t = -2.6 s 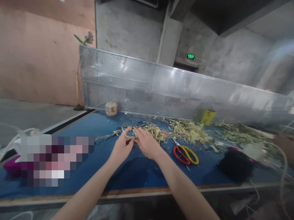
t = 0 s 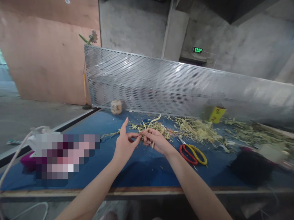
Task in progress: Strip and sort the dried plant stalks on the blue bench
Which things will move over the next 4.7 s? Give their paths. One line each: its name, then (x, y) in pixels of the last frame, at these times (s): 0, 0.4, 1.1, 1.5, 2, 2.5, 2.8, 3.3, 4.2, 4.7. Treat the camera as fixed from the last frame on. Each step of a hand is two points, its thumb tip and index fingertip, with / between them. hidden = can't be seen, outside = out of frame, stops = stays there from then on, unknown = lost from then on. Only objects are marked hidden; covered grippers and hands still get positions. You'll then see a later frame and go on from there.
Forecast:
dried plant stalk with leaf strips: (143, 134) (143, 135) (144, 134) (143, 134) (141, 136) (144, 140) (144, 139) (145, 138) (142, 138) (142, 140)
left hand: (141, 136)/(127, 119) (142, 137)/(127, 119) (140, 140)/(129, 123) (143, 137)/(132, 122) (144, 135)/(133, 121) (149, 144)/(137, 127) (147, 141)/(133, 124) (144, 139)/(129, 122) (142, 136)/(130, 124) (141, 139)/(134, 124)
right hand: (144, 131)/(143, 134) (144, 130)/(142, 134) (147, 129)/(147, 129) (146, 130)/(144, 132) (143, 133)/(138, 130) (144, 132)/(146, 133) (143, 134)/(143, 133) (149, 138)/(149, 132) (144, 136)/(144, 138) (144, 140)/(144, 144)

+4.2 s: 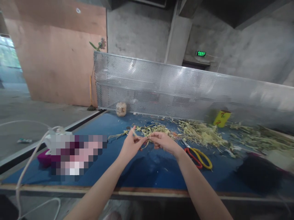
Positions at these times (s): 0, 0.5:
right hand: (150, 138)/(150, 139) (149, 142)/(150, 146)

